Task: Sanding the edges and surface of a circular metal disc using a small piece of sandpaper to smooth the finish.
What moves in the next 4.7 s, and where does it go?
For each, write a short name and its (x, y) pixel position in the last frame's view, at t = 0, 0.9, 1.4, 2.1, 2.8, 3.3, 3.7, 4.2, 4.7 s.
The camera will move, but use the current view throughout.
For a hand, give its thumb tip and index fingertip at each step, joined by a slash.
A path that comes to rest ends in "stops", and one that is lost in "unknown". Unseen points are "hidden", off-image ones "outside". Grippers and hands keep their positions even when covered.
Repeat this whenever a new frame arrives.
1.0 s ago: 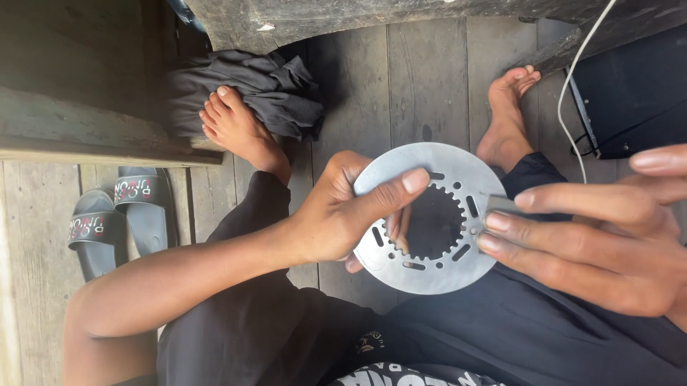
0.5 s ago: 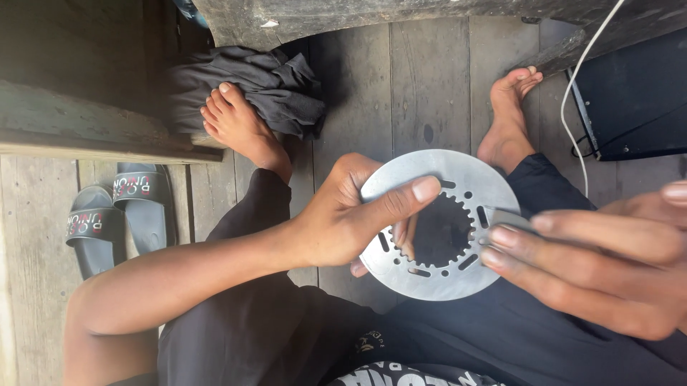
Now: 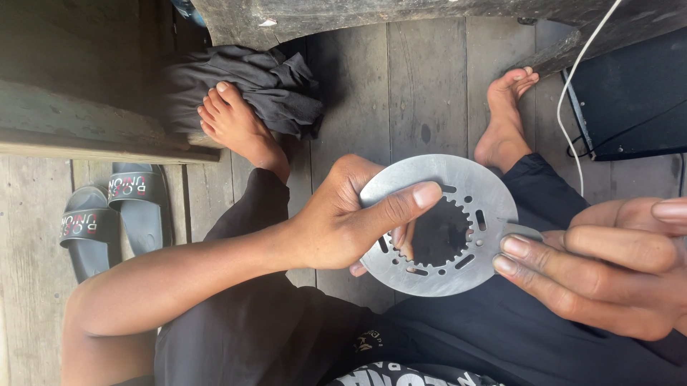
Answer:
circular metal disc: (438, 226) (430, 221) (416, 169) (425, 188) (421, 199) (416, 191) (420, 209) (437, 203) (438, 228)
small gray sandpaper piece: (522, 235) (580, 174) (527, 181) (490, 203) (465, 237) (455, 241) (478, 204) (497, 195) (479, 200)
left hand: (423, 194)/(394, 249) (419, 187)/(399, 239) (388, 155)/(395, 199) (388, 185)/(398, 221) (388, 173)/(386, 229) (389, 179)/(382, 229) (413, 196)/(403, 231) (430, 194)/(430, 209) (444, 216)/(442, 224)
right hand: (518, 233)/(498, 265) (540, 194)/(605, 189) (518, 198)/(549, 185) (474, 215)/(467, 183) (475, 217)/(477, 183) (460, 240)/(463, 205) (481, 209)/(484, 166) (499, 199)/(500, 181) (476, 203)/(482, 207)

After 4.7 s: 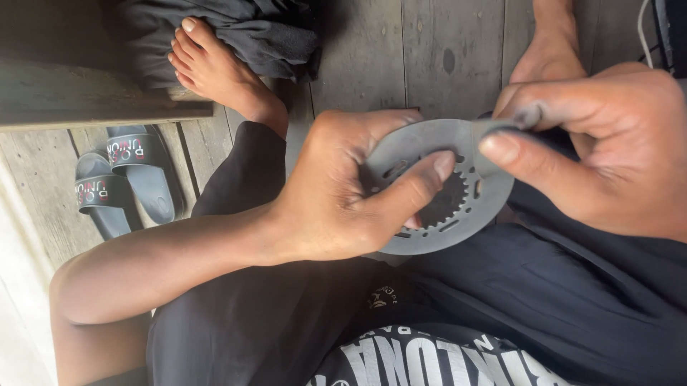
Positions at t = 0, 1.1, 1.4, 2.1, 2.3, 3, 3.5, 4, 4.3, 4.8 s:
circular metal disc: (435, 188) (411, 167) (398, 160) (404, 161) (401, 159) (392, 159) (396, 174) (386, 156) (402, 161) (413, 160)
small gray sandpaper piece: (494, 142) (513, 146) (545, 122) (535, 134) (473, 154) (485, 119) (452, 187) (433, 185) (445, 171) (472, 173)
left hand: (442, 171)/(440, 181) (410, 145)/(416, 162) (389, 118)/(404, 145) (394, 117)/(409, 145) (390, 108)/(410, 138) (363, 99)/(396, 131) (374, 107)/(404, 141) (363, 90)/(393, 128) (376, 99)/(406, 129) (371, 96)/(405, 123)
right hand: (490, 146)/(497, 150) (507, 155)/(502, 127) (540, 126)/(545, 99) (516, 154)/(535, 114) (488, 166)/(473, 170) (522, 144)/(488, 131) (453, 201)/(431, 211) (438, 200)/(421, 200) (464, 182)/(440, 184) (477, 186)/(459, 187)

